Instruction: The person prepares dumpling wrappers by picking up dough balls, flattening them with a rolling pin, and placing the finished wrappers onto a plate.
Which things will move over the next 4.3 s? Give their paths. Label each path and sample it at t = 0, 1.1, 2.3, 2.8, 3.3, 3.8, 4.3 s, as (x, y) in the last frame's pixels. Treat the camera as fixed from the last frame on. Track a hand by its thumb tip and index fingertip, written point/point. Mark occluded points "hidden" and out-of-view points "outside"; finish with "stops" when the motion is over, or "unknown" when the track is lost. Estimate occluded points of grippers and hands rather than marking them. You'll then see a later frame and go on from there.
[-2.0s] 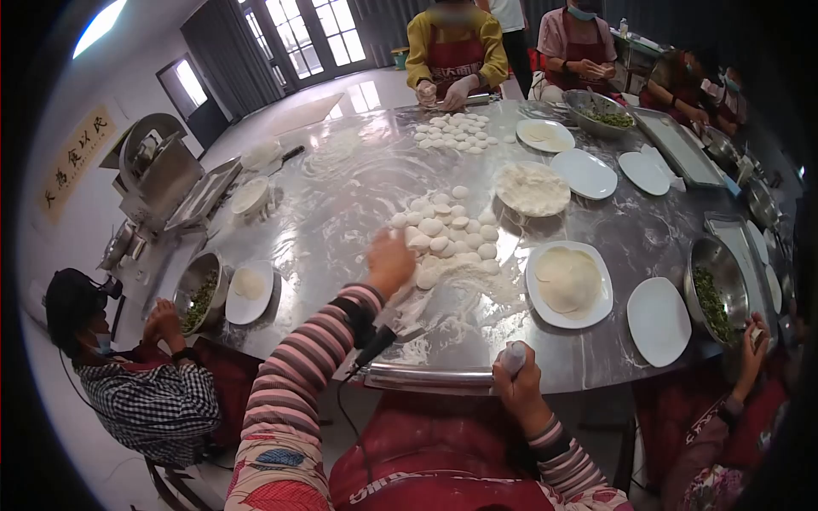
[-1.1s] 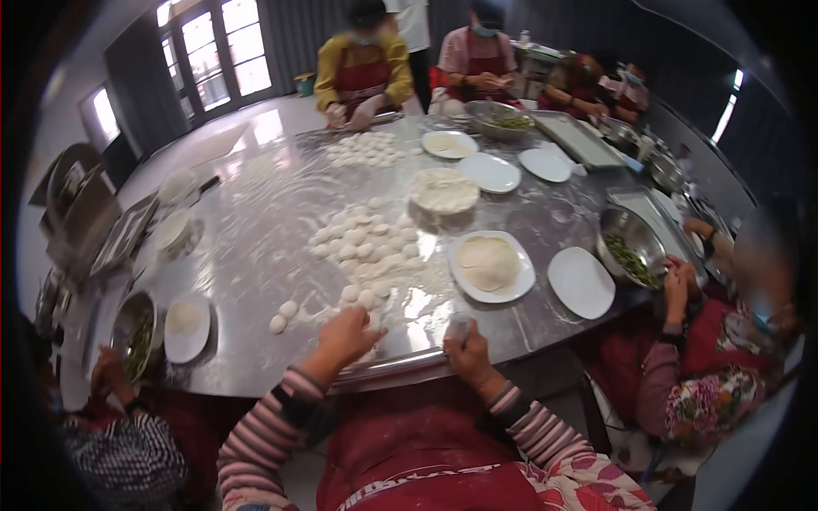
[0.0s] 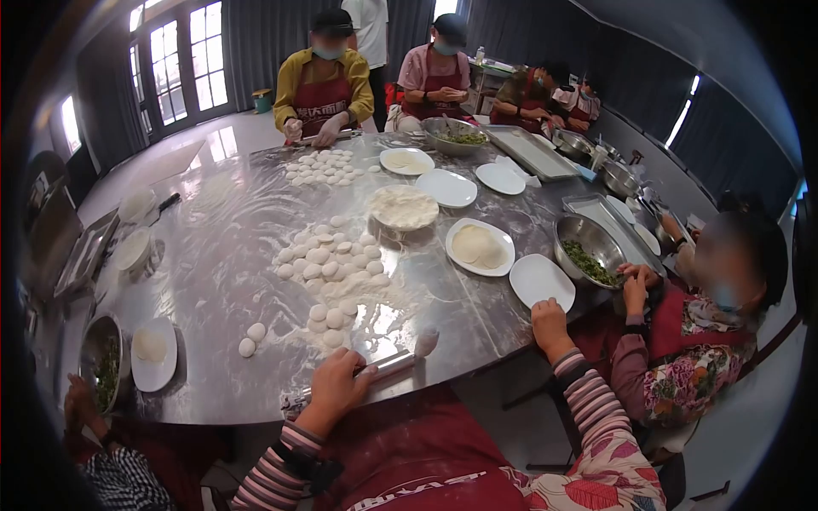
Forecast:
steel rolling pin with handle: (380, 368) (377, 370) (369, 377) (370, 370) (365, 360) stops
white squarish plate: (542, 284) (449, 280) stops
white dough piece: (334, 339) (334, 339) (361, 360) (366, 356) (363, 348) (365, 345) (367, 342)
left hand: (372, 370)/(360, 367) (370, 370)/(358, 367) (354, 355)/(351, 349) (362, 352)/(358, 350) (356, 345)/(356, 343) (364, 342)/(361, 339) (364, 342)/(359, 341)
right hand: (536, 316)/(537, 313) (444, 317)/(444, 316) (411, 335)/(419, 336) (399, 313)/(407, 312) (388, 294)/(395, 294) stops

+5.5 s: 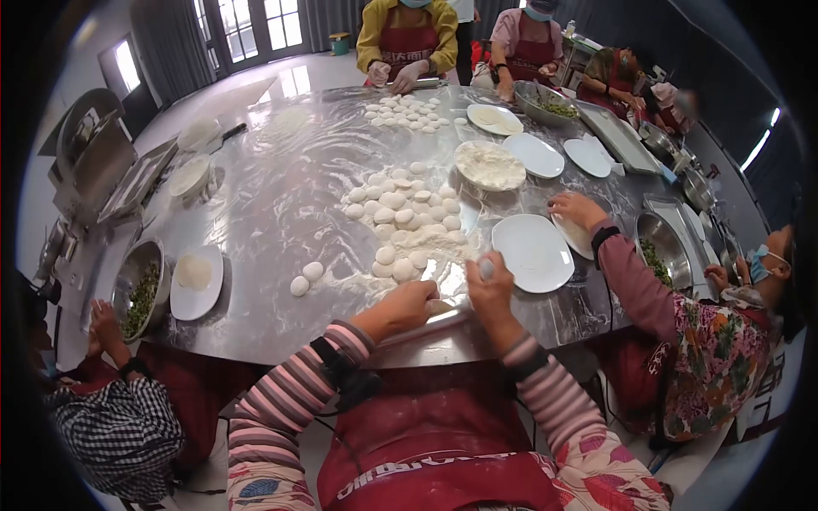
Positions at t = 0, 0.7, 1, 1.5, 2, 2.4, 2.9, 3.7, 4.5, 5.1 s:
steel rolling pin with handle: (428, 324) (430, 337) (421, 317) (433, 349) (434, 349) (436, 335) (436, 335) (428, 340) (427, 346) (421, 321)
white dough piece: (438, 308) (433, 318) (430, 304) (517, 264) (540, 256) (535, 257) (525, 247) stops
white dough piece: (418, 259) (418, 259) (418, 259) (428, 262) (440, 265) (428, 311) (428, 310) (425, 317) (427, 325) (429, 316)
left hand: (431, 307)/(433, 305) (427, 305)/(427, 301) (426, 304)/(425, 301) (495, 247)/(489, 244) (443, 261)/(441, 254) (428, 306)/(426, 299) (432, 308)/(431, 297) (416, 309)/(418, 304) (416, 319)/(414, 315) (423, 303)/(418, 304)
right hand: (469, 263)/(481, 262) (480, 284)/(490, 284) (463, 253)/(472, 255) (486, 309)/(499, 310) (488, 308)/(500, 309) (530, 272)/(525, 273) (561, 246)/(556, 243) (488, 290)/(491, 296) (482, 288)/(489, 290) (465, 254)/(472, 254)

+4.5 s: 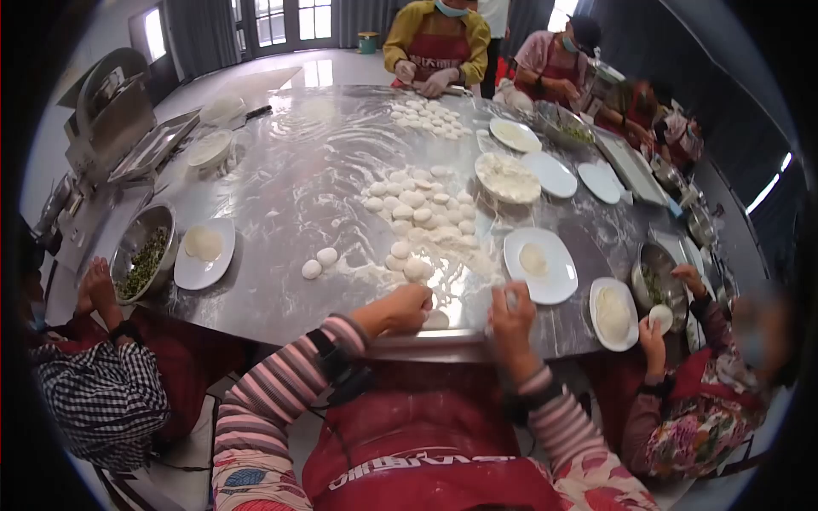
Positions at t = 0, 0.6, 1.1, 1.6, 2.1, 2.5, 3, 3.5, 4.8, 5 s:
steel rolling pin with handle: (432, 342) (429, 318) (431, 324) (432, 333) (434, 343) (434, 326) (435, 326) (444, 348) (431, 326) (437, 330)
white dough piece: (436, 321) (439, 312) (441, 306) (439, 314) (438, 319) (445, 310) (439, 314) (543, 280) stops
white dough piece: (414, 270) (414, 270) (414, 270) (414, 270) (414, 270) (414, 270) (414, 270) hidden (440, 309) (433, 311)
left hand: (425, 314)/(424, 311) (434, 300)/(429, 300) (438, 303)/(435, 300) (432, 306)/(431, 301) (434, 303)/(434, 301) (442, 303)/(437, 302) (434, 309)/(430, 308) (491, 240)/(488, 239) (434, 306)/(431, 305) (433, 308)/(432, 301)
right hand: (493, 291)/(499, 293) (481, 257)/(488, 257) (488, 268)/(495, 269) (492, 282)/(499, 285) (497, 305)/(496, 301) (491, 271)/(498, 272) (491, 277)/(500, 278) (498, 310)/(510, 310) (489, 268)/(495, 269) (489, 285)/(494, 287)

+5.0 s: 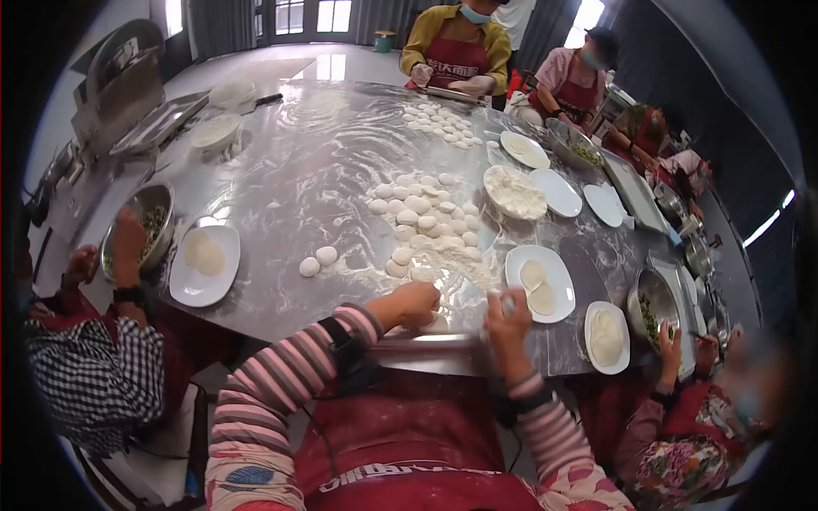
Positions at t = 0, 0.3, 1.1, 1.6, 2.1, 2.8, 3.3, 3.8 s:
steel rolling pin with handle: (432, 341) (427, 322) (428, 336) (433, 328) (435, 325) (438, 354) (462, 364) (431, 364)
white dough piece: (429, 321) (432, 320) (440, 319) (443, 310) (438, 321) (430, 336) (546, 269) (546, 269)
white dough piece: (422, 273) (422, 273) (422, 273) (422, 273) (422, 273) (422, 273) (424, 297) (427, 322)
left hand: (431, 319)/(430, 312) (438, 306)/(433, 304) (434, 319)/(431, 316) (440, 312)/(438, 309) (439, 310)/(438, 310) (435, 325)/(431, 321) (448, 278)/(454, 267) (433, 316)/(427, 304)
right hand: (490, 301)/(495, 303) (480, 262)/(488, 264) (491, 282)/(500, 284) (486, 273)/(495, 274) (486, 269)/(495, 271) (496, 321)/(507, 321) (503, 338)/(516, 336) (494, 339)/(506, 341)

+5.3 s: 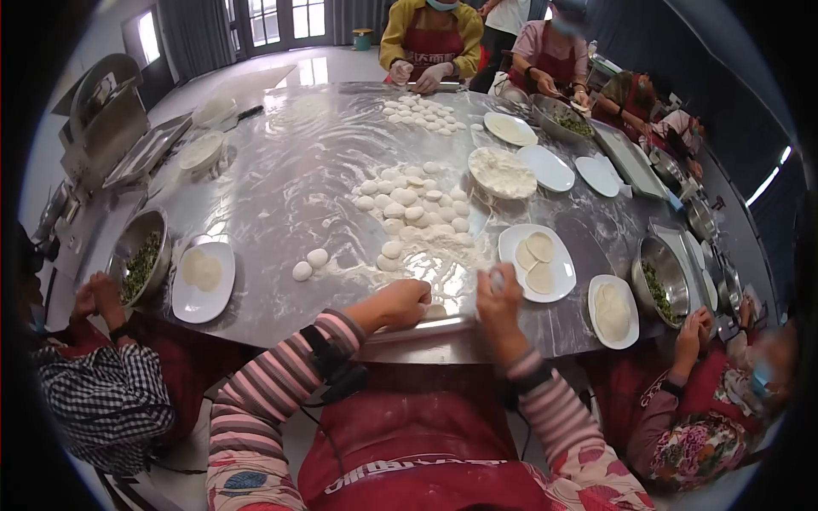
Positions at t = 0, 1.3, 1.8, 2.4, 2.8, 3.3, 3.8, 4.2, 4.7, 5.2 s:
steel rolling pin with handle: (424, 330) (426, 348) (425, 339) (451, 350) (426, 348) (421, 348) (421, 333) (425, 342) (427, 329) (425, 322)
white dough piece: (433, 312) (434, 317) (434, 320) (505, 268) (520, 261) stops
white dough piece: (392, 249) (392, 249) (392, 249) (392, 249) (392, 249) (418, 295) (423, 309) (427, 319) (435, 316) (436, 307)
left hand: (423, 308)/(422, 304) (428, 307)/(425, 303) (423, 310)/(425, 307) (508, 253)/(501, 257) (360, 236)/(360, 232) (423, 282)/(420, 274) (420, 312)/(418, 309) (416, 307)/(413, 306) (422, 309)/(420, 307) (430, 303)/(427, 300)
right hand: (482, 273)/(492, 275) (490, 304)/(500, 303) (488, 293)/(494, 293) (493, 316)/(506, 315) (491, 312)/(505, 314) (490, 305)/(500, 307) (485, 276)/(492, 278) (490, 296)/(497, 300) (483, 274)/(493, 275) (476, 261)/(487, 259)

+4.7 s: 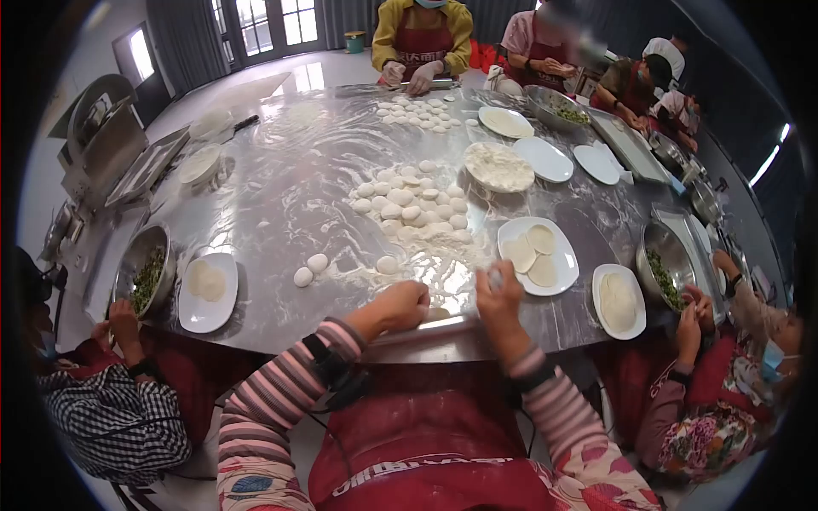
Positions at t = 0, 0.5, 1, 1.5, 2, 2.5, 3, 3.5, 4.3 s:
steel rolling pin with handle: (427, 328) (425, 321) (424, 320) (426, 321) (426, 323) (424, 321) (459, 348) (437, 350) (424, 318)
white dough piece: (436, 314) (437, 305) (442, 303) (447, 301) (444, 303) (430, 304) (555, 262) stops
white dough piece: (387, 264) (387, 264) (387, 264) (387, 264) (387, 264) (387, 264) (393, 272) (398, 279) (435, 300)
left hand: (422, 309)/(420, 306) (430, 302)/(427, 299) (434, 301)/(431, 295) (440, 297)/(435, 296) (433, 299)/(434, 296) (425, 302)/(421, 300) (520, 234)/(516, 235) (406, 277)/(397, 264) (430, 302)/(428, 299)
right hand: (481, 270)/(491, 271) (473, 258)/(484, 255) (471, 253)/(482, 252) (475, 257)/(485, 258) (475, 260)/(486, 260) (475, 259)/(486, 258) (494, 316)/(507, 314) (488, 319)/(502, 317) (472, 254)/(481, 254)

